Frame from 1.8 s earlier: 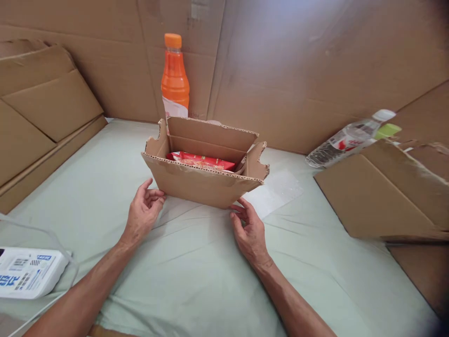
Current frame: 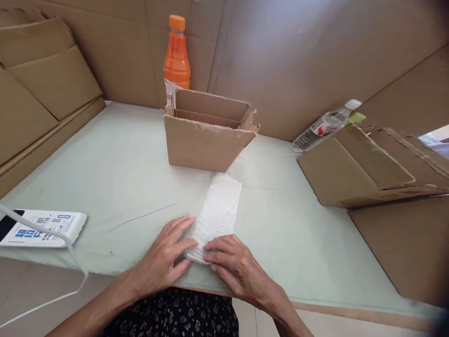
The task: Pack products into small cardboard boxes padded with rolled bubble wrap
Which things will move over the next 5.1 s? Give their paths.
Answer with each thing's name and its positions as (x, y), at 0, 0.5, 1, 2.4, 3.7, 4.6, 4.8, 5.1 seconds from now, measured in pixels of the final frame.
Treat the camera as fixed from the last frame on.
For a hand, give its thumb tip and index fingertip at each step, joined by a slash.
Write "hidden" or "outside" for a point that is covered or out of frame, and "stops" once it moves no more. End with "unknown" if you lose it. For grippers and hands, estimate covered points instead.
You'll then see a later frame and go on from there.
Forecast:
small cardboard box of red snack bags: (208, 133) (208, 133) (208, 133) (208, 133) (208, 133) (262, 190) (258, 188) (309, 227)
bubble wrap sheet: (217, 215) (201, 226) (198, 232) (212, 224) hidden (258, 194) stops
left hand: (185, 256)/(199, 245) (189, 253)/(194, 241) (187, 252)/(192, 239) (207, 216)/(210, 185) (178, 152)/(160, 123) (209, 191)/(203, 179) (220, 195)/(208, 180) (262, 214)/(248, 192)
right hand: (211, 264)/(199, 264) (222, 262)/(215, 250) (216, 255)/(212, 242) (220, 238)/(216, 233) (279, 133)/(281, 123) (276, 241)/(302, 212) (269, 232)/(294, 198) (304, 264)/(330, 248)

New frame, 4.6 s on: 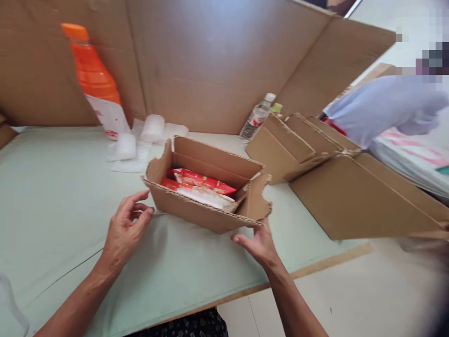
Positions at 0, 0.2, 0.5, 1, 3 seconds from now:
small cardboard box of red snack bags: (207, 190) (203, 189) (253, 211) (348, 228) (263, 195)
left hand: (156, 206)/(151, 194) (168, 207)/(158, 193) (213, 213)/(201, 193) (296, 262)/(298, 222) outside
right hand: (230, 234)/(248, 198) (222, 228)/(239, 188) (260, 245)/(277, 222) (329, 255)/(383, 258) (194, 253)/(190, 238)

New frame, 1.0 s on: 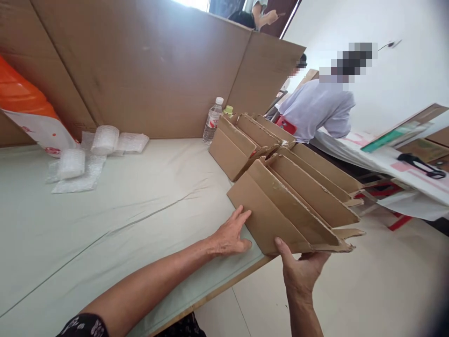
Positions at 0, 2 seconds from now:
small cardboard box of red snack bags: (288, 208) (210, 191)
right hand: (274, 235)/(313, 227) (154, 264)/(149, 249)

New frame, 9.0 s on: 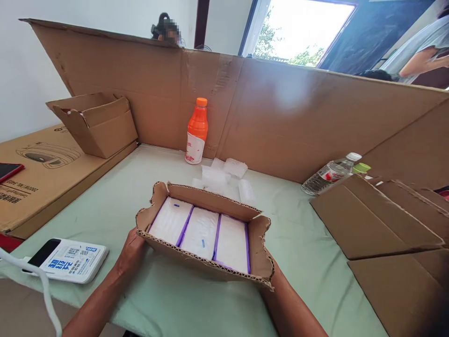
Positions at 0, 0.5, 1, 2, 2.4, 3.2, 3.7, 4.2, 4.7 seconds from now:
small cardboard box of white and purple tissue packs: hidden (204, 237) (195, 234) (201, 208) (201, 197) stops
bubble wrap sheet: hidden hidden (279, 276) (274, 259) (253, 239) (249, 303) (217, 288) (224, 293) (219, 291)

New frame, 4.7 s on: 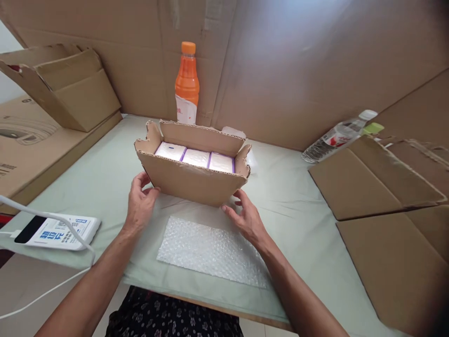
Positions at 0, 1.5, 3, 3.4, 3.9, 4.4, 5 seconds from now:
bubble wrap sheet: (212, 251) (214, 253) (183, 237) (176, 233) (174, 234) (176, 233) (178, 240)
left hand: (159, 186)/(152, 172) (174, 226)/(179, 219) (177, 321)/(184, 262) (172, 259)/(175, 252) (164, 265)/(162, 232) (166, 263)/(174, 252) (161, 263)/(166, 252)
right hand: (224, 206)/(228, 187) (278, 240)/(273, 233) (215, 275)/(206, 257) (202, 249)/(199, 229) (204, 256)/(188, 249) (190, 249)/(183, 247) (186, 256)/(179, 251)

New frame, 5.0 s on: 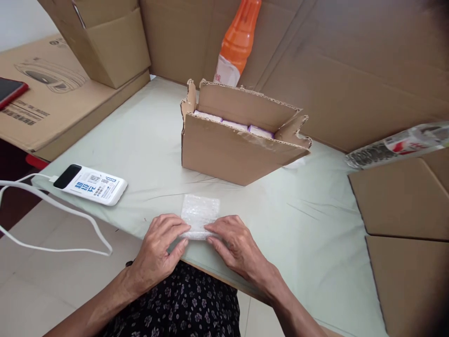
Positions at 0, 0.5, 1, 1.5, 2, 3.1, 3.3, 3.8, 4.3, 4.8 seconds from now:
bubble wrap sheet: (199, 218) (200, 218) (196, 222) (207, 234) (220, 230) (325, 169) (273, 139) (252, 137) (257, 142) (262, 134)
left hand: (185, 235)/(192, 227) (186, 222)/(190, 213) (196, 229)/(197, 217) (209, 241)/(210, 231) (209, 232)/(216, 223) (197, 163)/(208, 158) (195, 164)/(206, 160) (194, 167)/(204, 161) stops
right hand: (209, 235)/(202, 228) (211, 229)/(204, 222) (208, 232)/(202, 227) (212, 237)/(211, 222) (234, 230)/(232, 227) (349, 174)/(351, 160) (290, 140)/(291, 135) (266, 139)/(266, 133) (269, 140)/(270, 144) (274, 134)/(271, 130)

